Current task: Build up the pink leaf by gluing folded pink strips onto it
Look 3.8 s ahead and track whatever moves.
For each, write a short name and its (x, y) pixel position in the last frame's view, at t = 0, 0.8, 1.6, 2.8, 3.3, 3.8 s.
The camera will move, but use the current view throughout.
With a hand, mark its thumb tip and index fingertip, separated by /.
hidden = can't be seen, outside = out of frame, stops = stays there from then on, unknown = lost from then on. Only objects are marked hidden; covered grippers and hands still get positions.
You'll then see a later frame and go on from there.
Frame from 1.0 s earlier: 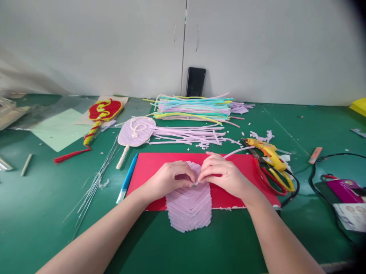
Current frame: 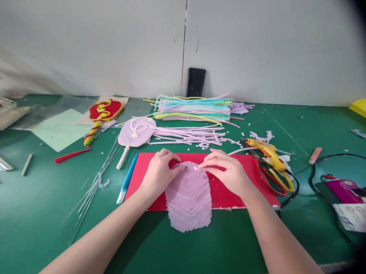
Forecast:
pink pipe-cleaner leaf: (189, 198) (189, 203) stops
long pink pipe cleaner: (230, 154) (228, 155) (225, 154) (225, 147) (232, 148) (231, 145)
left hand: (183, 165)/(182, 162) (186, 170)/(187, 166) (190, 171)/(192, 166) (192, 171)/(192, 167) (188, 167)/(192, 165) (187, 165)/(190, 167)
right hand: (204, 168)/(200, 169) (202, 164)/(198, 166) (208, 163)/(198, 166) (206, 164)/(198, 169) (208, 161)/(200, 162) (203, 162)/(196, 160)

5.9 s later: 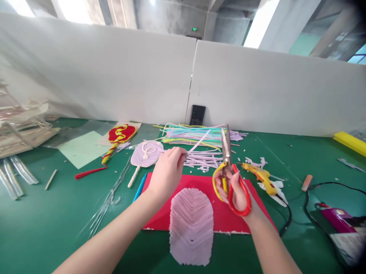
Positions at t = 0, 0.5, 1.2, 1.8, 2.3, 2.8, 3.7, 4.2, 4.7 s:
long pink pipe cleaner: (198, 144) (204, 140) (213, 158) (213, 158) (213, 158) (213, 158) (213, 158) (203, 161) (202, 144)
short pink pipe-cleaner piece: hidden hidden (188, 163) (188, 164) (189, 164) (193, 172) (192, 184) stops
red and yellow scissors: (230, 174) (223, 183) (214, 195) (214, 194) (214, 194) (224, 182) (219, 187) (213, 193) (216, 194)
left hand: (183, 157)/(187, 158) (181, 151)/(185, 157) (189, 164)/(190, 171) (191, 163)/(191, 172) (191, 164)/(191, 171) (193, 173)/(195, 179) (188, 170)/(192, 167) (195, 165)/(198, 165) (185, 155)/(190, 149)

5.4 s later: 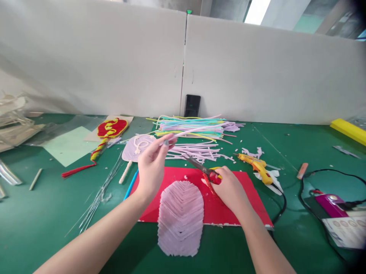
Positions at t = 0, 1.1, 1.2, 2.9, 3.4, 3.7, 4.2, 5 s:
long pink pipe cleaner: (194, 129) (221, 165) (223, 163) (213, 166) (199, 165) stops
short pink pipe-cleaner piece: (185, 177) (185, 177) (185, 177) (185, 177) (185, 177) (185, 177) (185, 179) (189, 185)
yellow hot glue gun: (256, 166) (256, 166) (256, 166) (270, 155) (228, 164) (236, 156) (225, 162) (211, 167)
left hand: (168, 143)/(172, 136) (191, 159)/(195, 158) (197, 166)/(200, 166) (181, 172)/(183, 173) (174, 167)/(178, 163) (181, 176)/(187, 176) (183, 178)/(185, 179) (186, 199)/(192, 193)
right hand: (206, 178)/(213, 178) (213, 168)/(205, 167) (219, 165)/(211, 164) (260, 161)/(267, 166) (224, 171)/(233, 164) (239, 164)/(244, 155) (228, 167)/(233, 159) (215, 175)/(219, 165)

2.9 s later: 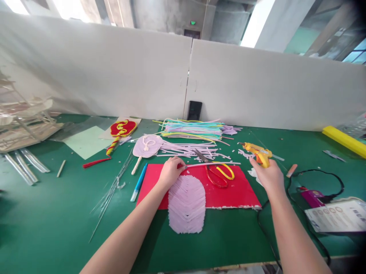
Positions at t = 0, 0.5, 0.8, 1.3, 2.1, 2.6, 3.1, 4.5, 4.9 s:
long pink pipe cleaner: (212, 163) (199, 162) stops
yellow hot glue gun: (259, 153) (223, 159) (231, 153) (222, 157) (211, 163) (208, 163) stops
left hand: (184, 167)/(185, 168) (178, 162)/(181, 159) (184, 169)/(189, 170) (185, 171)/(187, 173) (188, 187)/(193, 183) (194, 205)/(201, 191) stops
right hand: (252, 159)/(258, 163) (221, 166)/(228, 160) (233, 161)/(238, 153) (224, 163)/(228, 156) (213, 170)/(217, 161) (213, 170)/(214, 161) (213, 170)/(212, 161) (215, 170)/(214, 162) (216, 170)/(214, 162)

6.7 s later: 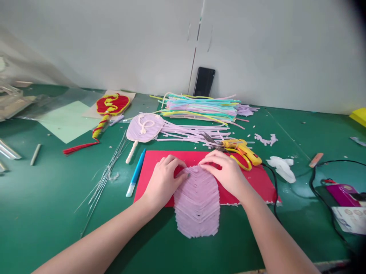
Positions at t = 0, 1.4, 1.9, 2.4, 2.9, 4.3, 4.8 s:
left hand: (186, 172)/(186, 169) (187, 172)/(187, 167) (190, 175)/(193, 163) (194, 182)/(197, 166) (190, 177)/(192, 169) (189, 170)/(193, 170) (190, 171)/(193, 170)
right hand: (203, 165)/(201, 166) (200, 165)/(198, 167) (205, 162)/(203, 161) (204, 165)/(202, 164) (202, 168)/(203, 167) (197, 172)/(195, 168) (197, 172)/(196, 169)

